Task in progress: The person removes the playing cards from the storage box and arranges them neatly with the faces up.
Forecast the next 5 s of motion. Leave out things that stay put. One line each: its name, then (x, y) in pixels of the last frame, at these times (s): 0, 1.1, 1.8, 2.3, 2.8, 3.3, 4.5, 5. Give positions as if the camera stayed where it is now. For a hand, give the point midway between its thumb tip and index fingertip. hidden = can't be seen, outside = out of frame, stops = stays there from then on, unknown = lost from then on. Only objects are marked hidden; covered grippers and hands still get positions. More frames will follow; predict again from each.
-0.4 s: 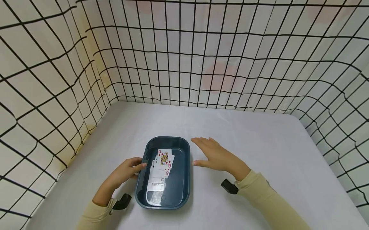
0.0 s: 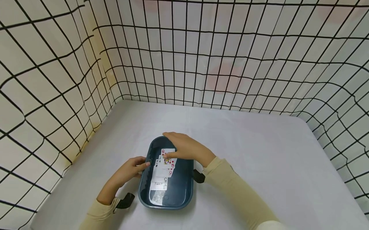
queen of diamonds card: (168, 159) (165, 160) (184, 147) (206, 155) (204, 158) stops
right hand: (167, 146) (166, 159) (183, 137) (205, 146) (205, 151) (204, 148) (162, 149) (169, 159)

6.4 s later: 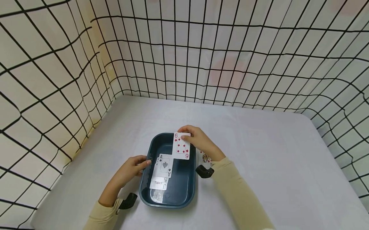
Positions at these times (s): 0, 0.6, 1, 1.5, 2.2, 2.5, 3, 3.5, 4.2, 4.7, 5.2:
six of diamonds card: (182, 146) (221, 152) (222, 157) stops
ace of spades card: (165, 165) (165, 165) (165, 165) (165, 165) (165, 165) (165, 165) (165, 165) (164, 166) (165, 162) (163, 156) (189, 143)
right hand: (182, 135) (220, 141) (223, 148) (222, 149) (211, 136) (193, 131) (165, 141) (163, 154) (170, 157) (164, 147) (190, 134)

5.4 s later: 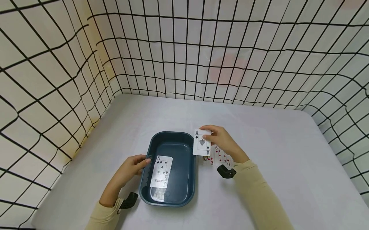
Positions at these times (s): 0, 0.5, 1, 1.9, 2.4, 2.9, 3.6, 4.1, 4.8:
ace of spades card: (202, 142) (237, 152) (239, 157) stops
five of spades card: (163, 167) (163, 167) (163, 167) (163, 167) (163, 167) (163, 167) (161, 166) (160, 159) (195, 144)
right hand: (204, 133) (237, 142) (239, 149) (230, 138) (196, 132) (163, 144) (164, 162) (161, 149) (196, 132)

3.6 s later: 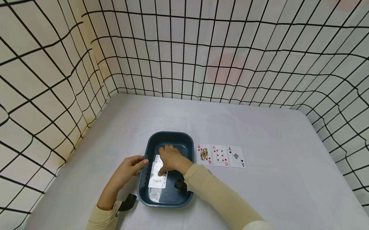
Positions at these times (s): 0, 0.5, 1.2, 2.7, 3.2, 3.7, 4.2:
five of spades card: (159, 167) (159, 160) (194, 144) (252, 157) stops
right hand: (162, 163) (159, 149) (194, 132) (250, 148) (247, 141) (206, 131) (161, 148)

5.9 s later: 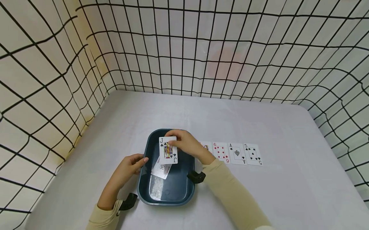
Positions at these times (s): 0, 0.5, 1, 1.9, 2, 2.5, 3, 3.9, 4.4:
jack of clubs card: (168, 150) (215, 145) (261, 150) (269, 155) stops
right hand: (170, 140) (216, 133) (260, 138) (270, 146) (269, 146) (257, 130) (200, 123) (162, 157) (165, 155)

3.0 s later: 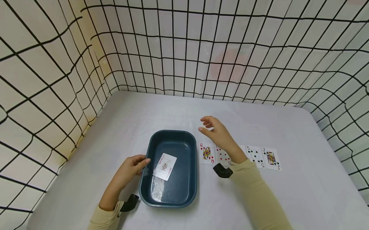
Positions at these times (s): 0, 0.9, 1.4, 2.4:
joker card: (165, 167) (163, 169) (164, 166) (220, 145)
right hand: (202, 124) (164, 158) (167, 156) (221, 135)

